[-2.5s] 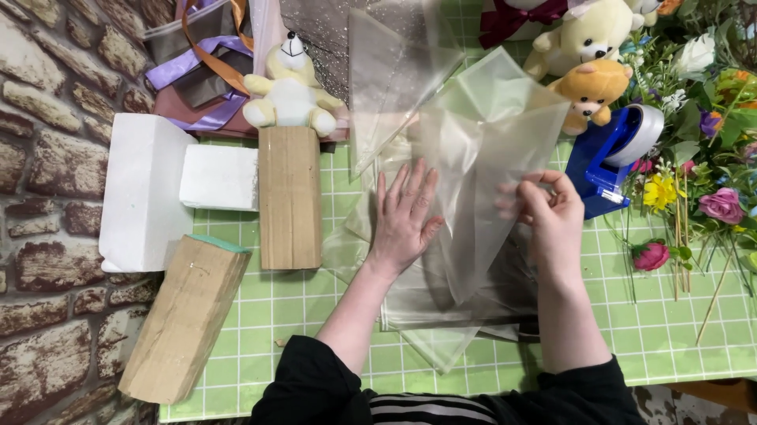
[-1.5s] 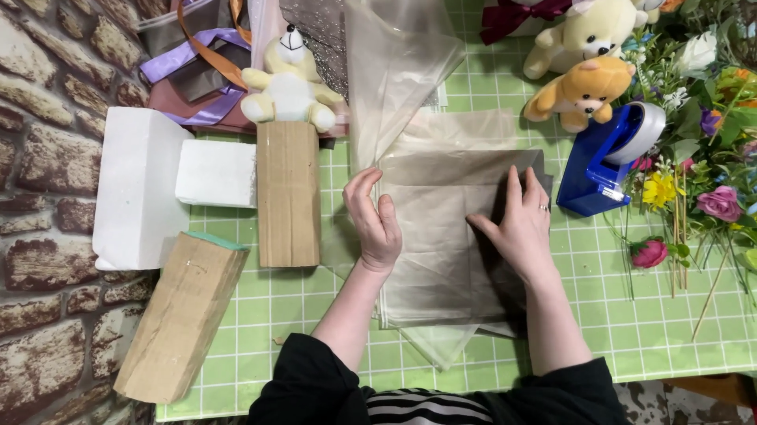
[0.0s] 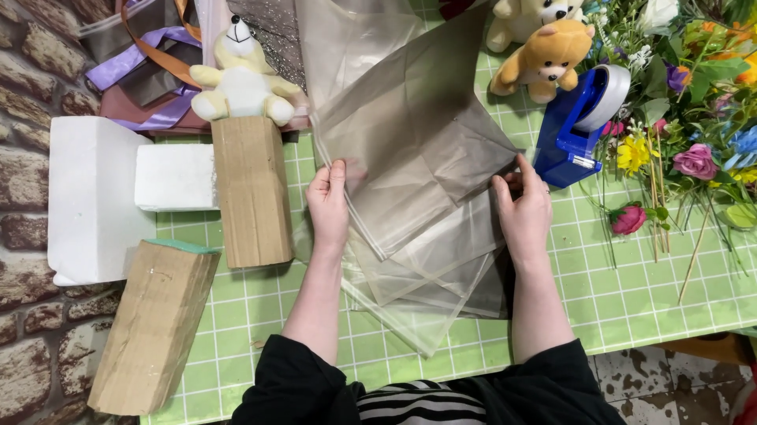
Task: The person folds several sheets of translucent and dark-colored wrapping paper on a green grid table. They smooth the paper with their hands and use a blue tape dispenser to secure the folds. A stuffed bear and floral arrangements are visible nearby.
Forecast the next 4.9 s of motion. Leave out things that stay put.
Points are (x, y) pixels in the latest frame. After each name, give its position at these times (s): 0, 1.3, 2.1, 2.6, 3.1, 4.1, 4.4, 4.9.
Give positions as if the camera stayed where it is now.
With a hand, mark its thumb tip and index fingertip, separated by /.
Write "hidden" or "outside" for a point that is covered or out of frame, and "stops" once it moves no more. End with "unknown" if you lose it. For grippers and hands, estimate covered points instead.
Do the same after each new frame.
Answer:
dark gradient wrapping sheet: (414, 148) (434, 137) (448, 188) (420, 178) (427, 195) (427, 192) (425, 191) (439, 195)
left hand: (333, 168)/(348, 175) (335, 182)/(311, 136) (341, 179)/(347, 161) (364, 210)/(363, 176) (354, 200)/(345, 164) (360, 204)/(347, 160) (359, 204)/(346, 161) (369, 210)/(389, 184)
right hand: (496, 180)/(519, 158) (553, 190)/(562, 190) (583, 197)/(579, 193) (539, 224)/(523, 210) (553, 222)/(534, 208) (552, 221)/(532, 206) (552, 221)/(533, 204) (540, 218)/(530, 203)

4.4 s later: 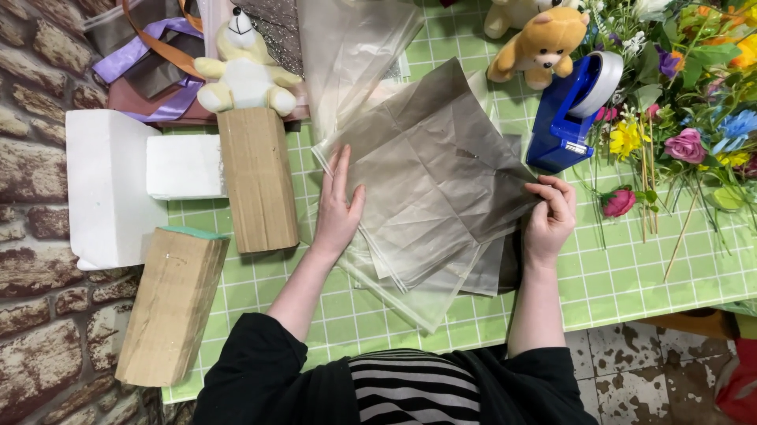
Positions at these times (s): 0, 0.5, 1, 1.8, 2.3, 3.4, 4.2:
dark gradient wrapping sheet: (426, 175) (439, 178) (444, 182) (441, 200) (470, 171) (445, 180) (466, 195)
left hand: (362, 187)/(349, 146) (372, 194)/(391, 168) (406, 183)/(415, 141) (387, 169)/(403, 160) (336, 149)/(334, 115) (366, 184)/(352, 186) (411, 199)/(416, 169)
right hand: (547, 202)/(529, 186) (536, 199)/(526, 185) (485, 199)/(525, 168) (534, 187)/(551, 159) (546, 168)/(552, 169) (517, 178)/(556, 158) (408, 219)/(402, 185)

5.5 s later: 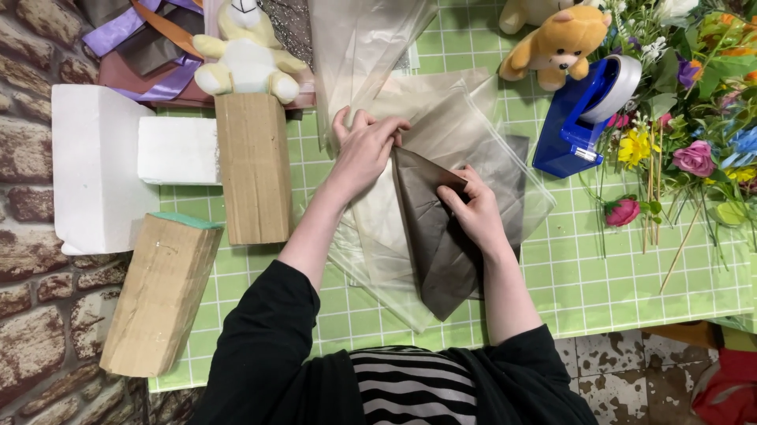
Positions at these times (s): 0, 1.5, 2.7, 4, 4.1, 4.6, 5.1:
dark gradient wrapping sheet: (464, 201) (465, 199) (467, 195) (468, 188) (469, 189) (452, 189) (443, 186)
left hand: (393, 139)/(411, 127) (369, 134)/(366, 146) (393, 167)/(402, 156) (425, 168)/(436, 150) (430, 177)/(439, 154) (440, 200)/(436, 160) (438, 202)/(432, 159)
right hand: (440, 188)/(439, 187) (449, 186)/(449, 193) (444, 184)/(451, 171) (411, 208)/(405, 175) (436, 209)/(411, 182) (514, 190)/(539, 172) (483, 187)/(470, 183)

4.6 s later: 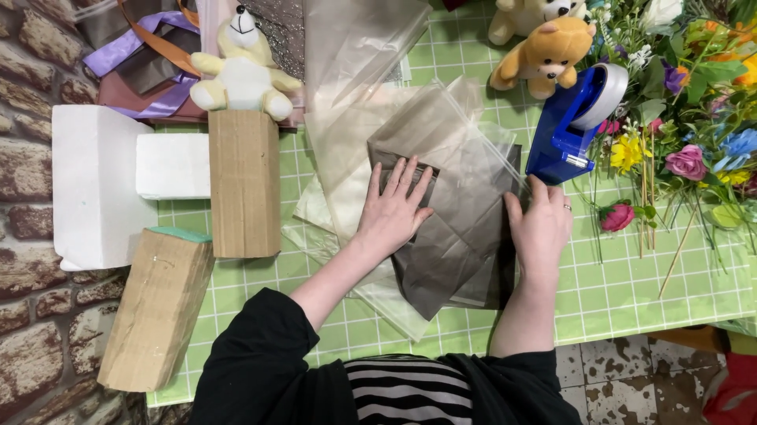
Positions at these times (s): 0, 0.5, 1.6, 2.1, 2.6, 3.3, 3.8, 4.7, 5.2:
dark gradient wrapping sheet: (447, 198) (436, 195) (433, 189) stops
left hand: (435, 210)/(429, 170) (433, 212)/(426, 169) (434, 211)/(429, 169) (430, 208)/(429, 169) (428, 211)/(421, 168) (417, 198)/(422, 171) (419, 199)/(419, 161) (433, 205)/(424, 163) (434, 207)/(424, 164)
right hand: (508, 198)/(532, 179) (475, 196)/(463, 192) (434, 209)/(428, 179) (429, 212)/(436, 169) (427, 216)/(436, 171) (428, 218)/(436, 172) (432, 209)/(433, 173) (432, 213)/(456, 160) (577, 163)/(580, 153)

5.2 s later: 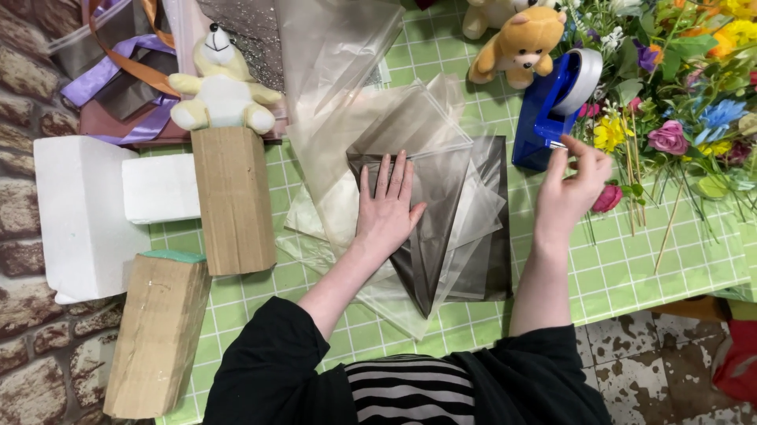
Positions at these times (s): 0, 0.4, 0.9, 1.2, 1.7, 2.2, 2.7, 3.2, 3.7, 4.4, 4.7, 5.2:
right hand: (561, 149)/(563, 140) (566, 135)/(570, 136) (552, 171)/(556, 175) (541, 165)/(544, 167) (533, 169)/(534, 170) (420, 159)/(423, 160) (413, 161)/(416, 163) (412, 163)/(414, 163) (408, 162)/(413, 161) (406, 157)/(420, 143) (397, 142)/(420, 140) (462, 155)/(478, 144)

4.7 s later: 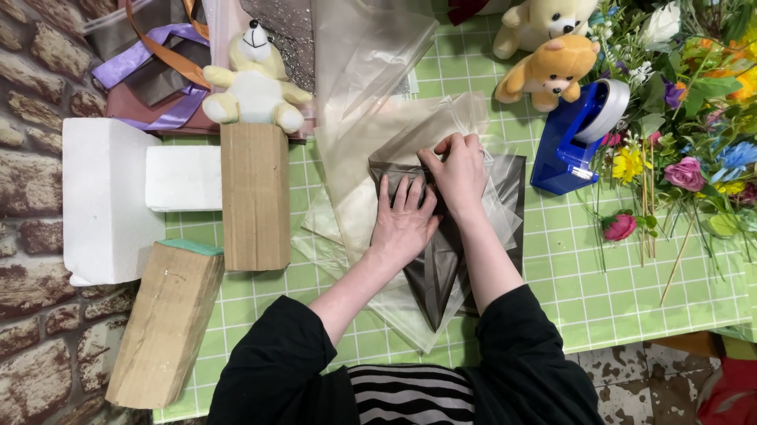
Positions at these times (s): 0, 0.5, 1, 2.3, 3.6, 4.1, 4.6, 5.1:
dark gradient wrapping sheet: (435, 201) (439, 201) (460, 193) (388, 69) stops
translucent cream wrapping sheet: (355, 171) (355, 171) (355, 171) (355, 171) (467, 215) (456, 211) (438, 210) (431, 207)
left hand: (440, 219)/(430, 189) (444, 217)/(431, 185) (416, 197)/(398, 167) (346, 191)/(315, 163) (338, 196)/(331, 172) (372, 228)/(349, 212) (397, 204)/(385, 178) (429, 236)/(423, 200)
right hand: (419, 154)/(441, 154) (484, 173)/(500, 164) (499, 204)/(517, 184) (482, 200)/(507, 182) (542, 211)/(548, 196) (515, 228)/(522, 226) (466, 237)/(485, 220) (467, 227)/(482, 209)

